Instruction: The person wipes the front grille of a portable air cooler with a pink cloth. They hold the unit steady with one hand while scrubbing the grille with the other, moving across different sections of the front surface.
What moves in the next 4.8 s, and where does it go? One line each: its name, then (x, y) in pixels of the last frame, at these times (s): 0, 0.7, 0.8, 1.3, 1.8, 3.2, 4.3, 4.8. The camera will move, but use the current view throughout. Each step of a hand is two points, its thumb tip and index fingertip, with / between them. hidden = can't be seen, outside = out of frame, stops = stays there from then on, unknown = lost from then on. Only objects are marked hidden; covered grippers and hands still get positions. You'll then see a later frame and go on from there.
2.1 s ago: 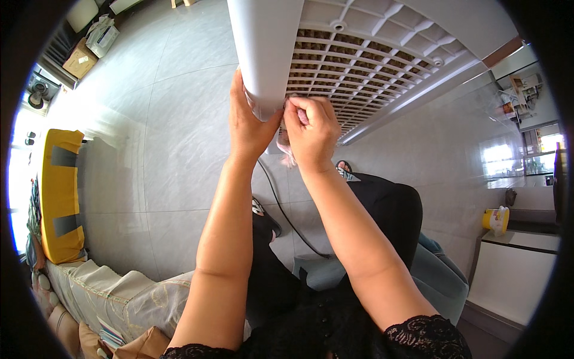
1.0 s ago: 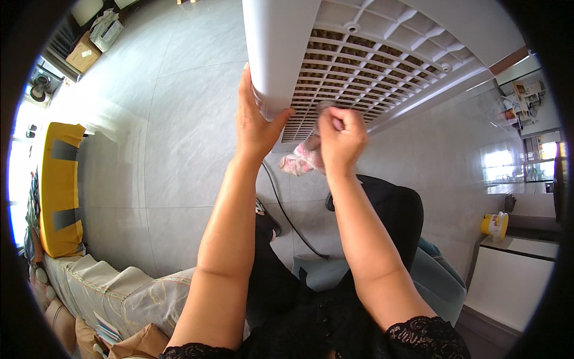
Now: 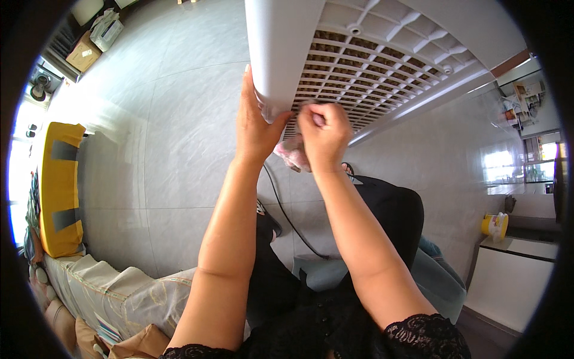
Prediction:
right hand: (306, 108)/(313, 111) (300, 113)/(305, 116) (312, 117)/(317, 121) (309, 124)/(314, 125) (300, 116)/(304, 117) (307, 125)/(311, 126) (298, 127)/(301, 129) (296, 128)/(296, 130)

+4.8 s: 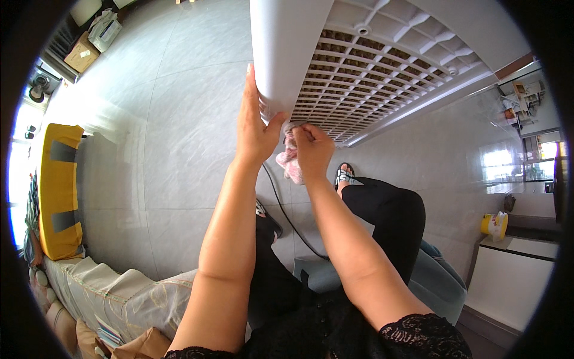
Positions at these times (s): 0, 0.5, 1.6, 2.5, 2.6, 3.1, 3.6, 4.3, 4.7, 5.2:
pink cloth: (291, 159) (290, 161) (294, 158) (290, 159) (300, 160) (279, 160) (281, 159) (284, 158) (282, 154) (276, 162)
right hand: (298, 129)/(298, 131) (301, 131)/(302, 133) (301, 128)/(303, 131) (298, 130)/(300, 135) (309, 130)/(310, 133) (291, 131)/(289, 133) (291, 129)/(289, 129) (291, 130)/(288, 131) stops

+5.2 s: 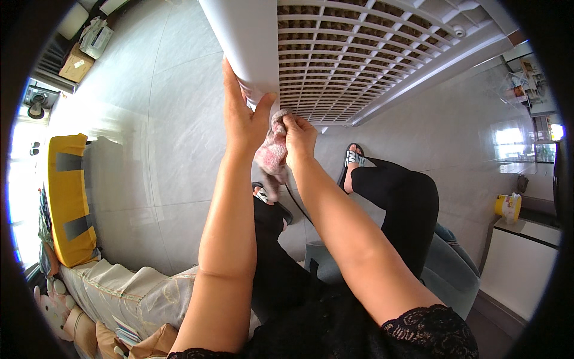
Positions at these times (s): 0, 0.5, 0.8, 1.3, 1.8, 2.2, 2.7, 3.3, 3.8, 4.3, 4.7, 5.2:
pink cloth: (274, 150) (289, 139) (279, 152) (294, 156) (292, 134) (291, 149) (285, 150) (274, 123) (300, 171) (321, 143) (302, 154) (298, 152)
left hand: (272, 94)/(230, 55) (270, 95)/(232, 55) (272, 95)/(232, 56) (271, 94)/(230, 55) (271, 94)/(232, 56) (271, 93)/(231, 56) (272, 93)/(232, 54) (271, 95)/(231, 54) (271, 93)/(231, 59) (304, 143)/(307, 136) (289, 134)/(294, 139) (248, 110)/(232, 106)
right hand: (287, 111)/(281, 118) (294, 116)/(291, 124) (287, 117)/(287, 123) (293, 115)/(300, 126) (292, 113)/(296, 127) (298, 119)/(293, 129) (295, 121)/(292, 124) (289, 107)/(281, 112) (331, 138)/(309, 144) (351, 120)/(342, 135) (310, 156)/(311, 157) (304, 128)/(299, 124)

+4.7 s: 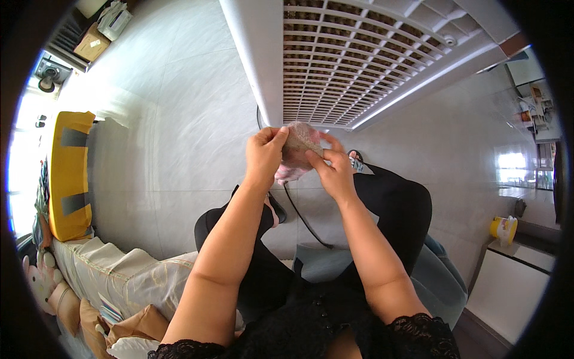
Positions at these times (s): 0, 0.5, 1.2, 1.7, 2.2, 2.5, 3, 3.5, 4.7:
pink cloth: (299, 151) (296, 149) (285, 141) (277, 138) (284, 149) (281, 134) (284, 137) (286, 143) (286, 144)
left hand: (289, 130)/(293, 136) (252, 104)/(239, 99) (247, 86)/(253, 76) (252, 87)/(258, 76) (270, 94)/(257, 76) stops
right hand: (306, 153)/(307, 154) (304, 127)/(300, 124) (294, 112)/(292, 113) (291, 113)/(290, 113) (295, 125)/(295, 127) (287, 117)/(293, 116) (290, 118)/(294, 117) (294, 120)/(298, 121) (293, 123)/(299, 124)

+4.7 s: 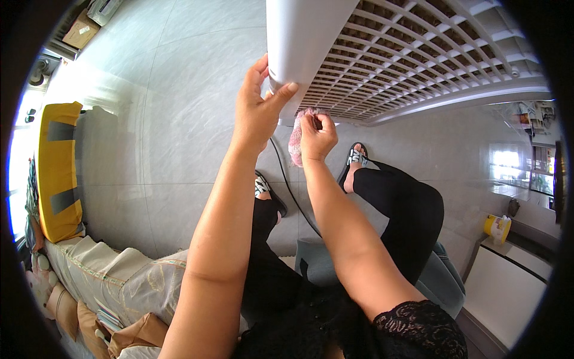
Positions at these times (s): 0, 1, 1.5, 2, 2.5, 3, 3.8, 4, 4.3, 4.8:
pink cloth: (297, 139) (280, 139) (285, 138) (288, 143) (290, 142) (313, 152) (323, 141) (337, 134) (347, 150) (328, 137)
right hand: (306, 115)/(312, 117) (300, 118)/(304, 118) (297, 118)/(300, 116) (303, 121)/(306, 120) (306, 119)/(307, 119) (330, 137)/(328, 130) (357, 134)/(356, 125) (365, 132)/(366, 125) (322, 131)/(321, 121) (362, 136)/(361, 125)

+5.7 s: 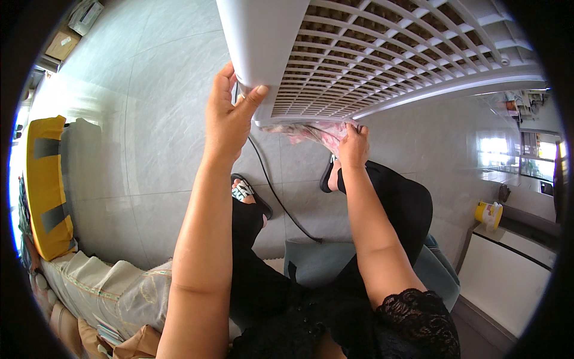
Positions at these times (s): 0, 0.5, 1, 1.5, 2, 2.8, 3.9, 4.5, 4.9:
pink cloth: (318, 134) (330, 147) (295, 147) (262, 132) (272, 143) (311, 162) (389, 75) (368, 93) (375, 88)
left hand: (264, 85)/(245, 64) (264, 87)/(243, 65) (262, 84)/(243, 63) (260, 82)/(243, 61) (259, 82)/(240, 61) (254, 99)/(238, 93) (267, 76)/(209, 52) (277, 61)/(231, 33) (282, 62)/(235, 34)
right hand: (348, 134)/(347, 125) (346, 130)/(347, 122) (299, 132)/(301, 121) (272, 128)/(270, 117) (276, 131)/(271, 121) (336, 136)/(316, 134) (412, 21)/(434, 11) (404, 20)/outside (405, 31)/(424, 24)

